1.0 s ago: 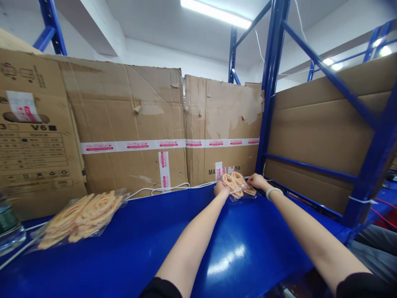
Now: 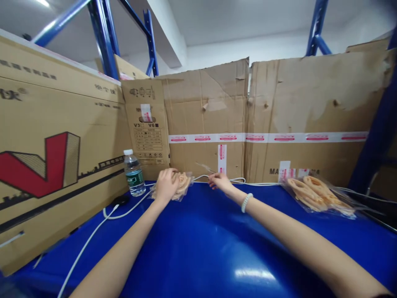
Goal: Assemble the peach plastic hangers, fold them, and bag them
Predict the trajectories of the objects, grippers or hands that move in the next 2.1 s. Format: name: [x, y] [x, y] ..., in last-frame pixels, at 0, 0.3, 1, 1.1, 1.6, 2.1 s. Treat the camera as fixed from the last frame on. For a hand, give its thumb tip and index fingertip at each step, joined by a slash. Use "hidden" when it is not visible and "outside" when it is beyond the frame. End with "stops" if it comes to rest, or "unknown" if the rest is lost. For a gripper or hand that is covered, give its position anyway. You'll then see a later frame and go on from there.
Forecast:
clear bag of peach hangers: [178, 182] [178, 183] [176, 177] [180, 175] [232, 213] [238, 215]
left hand: [179, 174]/[180, 172] [167, 179]/[161, 177] [168, 174]/[163, 167] [173, 174]/[165, 166] [226, 215]/[224, 201] [224, 222]/[247, 220]
right hand: [206, 176]/[206, 176] [188, 174]/[189, 175] [186, 170]/[189, 170] [191, 169]/[193, 170] [245, 205]/[252, 206] [249, 198]/[245, 192]

